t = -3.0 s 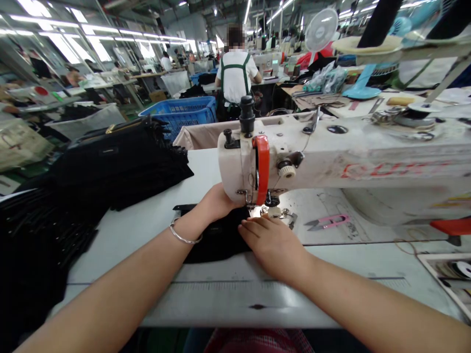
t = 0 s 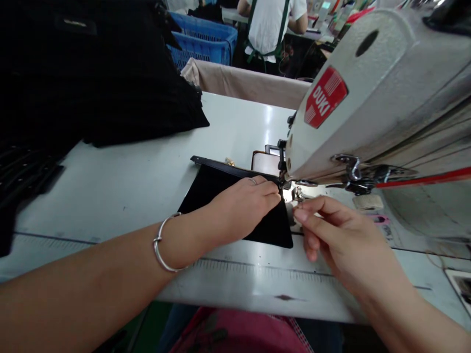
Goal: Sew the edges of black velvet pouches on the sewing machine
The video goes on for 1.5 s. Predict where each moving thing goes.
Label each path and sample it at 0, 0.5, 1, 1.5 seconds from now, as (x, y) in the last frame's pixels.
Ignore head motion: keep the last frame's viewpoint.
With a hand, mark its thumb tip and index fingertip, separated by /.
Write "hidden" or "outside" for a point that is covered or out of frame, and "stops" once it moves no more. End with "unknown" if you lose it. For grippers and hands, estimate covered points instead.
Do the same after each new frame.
left hand: (270, 206)/(281, 207) (301, 215)/(301, 217) (294, 205)/(297, 212) (297, 220)/(302, 221)
right hand: (295, 209)/(298, 213) (302, 229)/(302, 235) outside (315, 226)/(309, 233)

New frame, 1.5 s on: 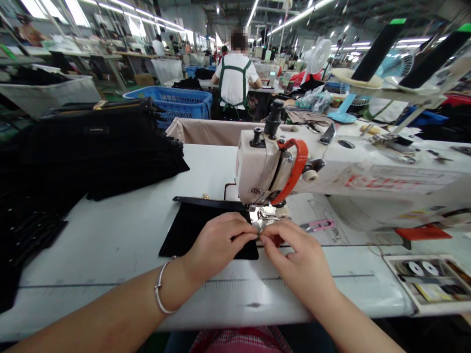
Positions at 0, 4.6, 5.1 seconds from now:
left hand: (256, 234)/(259, 234) (244, 208)/(247, 210) (242, 207)/(246, 209)

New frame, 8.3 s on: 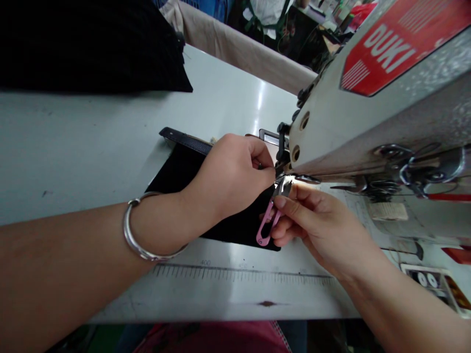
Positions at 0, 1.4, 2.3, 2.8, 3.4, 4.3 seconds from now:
pink thread snips: (272, 213) (292, 212) (289, 189) (289, 189) (321, 204) (375, 229)
left hand: (267, 169)/(275, 177) (267, 169)/(277, 177) (268, 170)/(277, 179) (269, 170)/(277, 178) (270, 177)/(276, 184) (273, 177)/(274, 178)
right hand: (271, 197)/(277, 207) (294, 204)/(293, 209) (293, 195)/(294, 199) (294, 197)/(292, 200) (330, 209)/(340, 203) (290, 190)/(285, 190)

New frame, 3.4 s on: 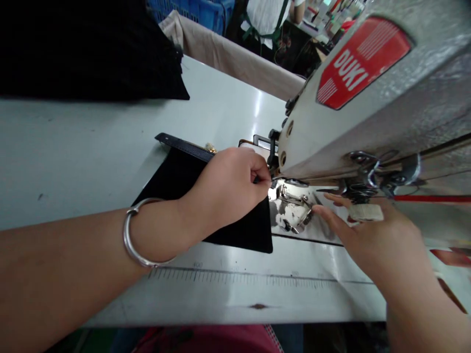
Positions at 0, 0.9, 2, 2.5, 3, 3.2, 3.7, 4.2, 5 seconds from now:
pink thread snips: (312, 206) (363, 231) stops
left hand: (263, 180)/(269, 187) (266, 180)/(267, 182) (263, 178)/(262, 180) (268, 179)/(265, 179) (268, 179)/(263, 179) (267, 178)/(263, 178) (266, 177)/(261, 178) (268, 177)/(260, 179) (268, 177)/(253, 188)
right hand: (322, 211)/(333, 206) (283, 193)/(278, 193) (284, 193)/(280, 199) (284, 194)/(278, 198) (285, 195)/(278, 194) (284, 194)/(276, 191) (282, 193)/(275, 190) (281, 192)/(273, 190) (280, 192)/(271, 188)

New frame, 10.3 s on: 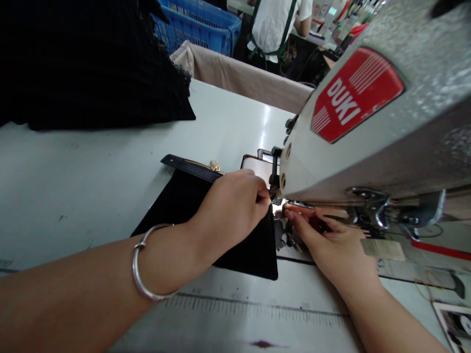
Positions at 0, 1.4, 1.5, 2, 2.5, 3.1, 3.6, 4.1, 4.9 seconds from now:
right hand: (290, 211)/(291, 214) (290, 211)/(293, 216) (290, 210)/(293, 217) (291, 210)/(293, 217) (290, 211)/(294, 223) (289, 211)/(292, 220) (290, 207)/(290, 213) (278, 202)/(283, 208) (278, 201)/(273, 201)

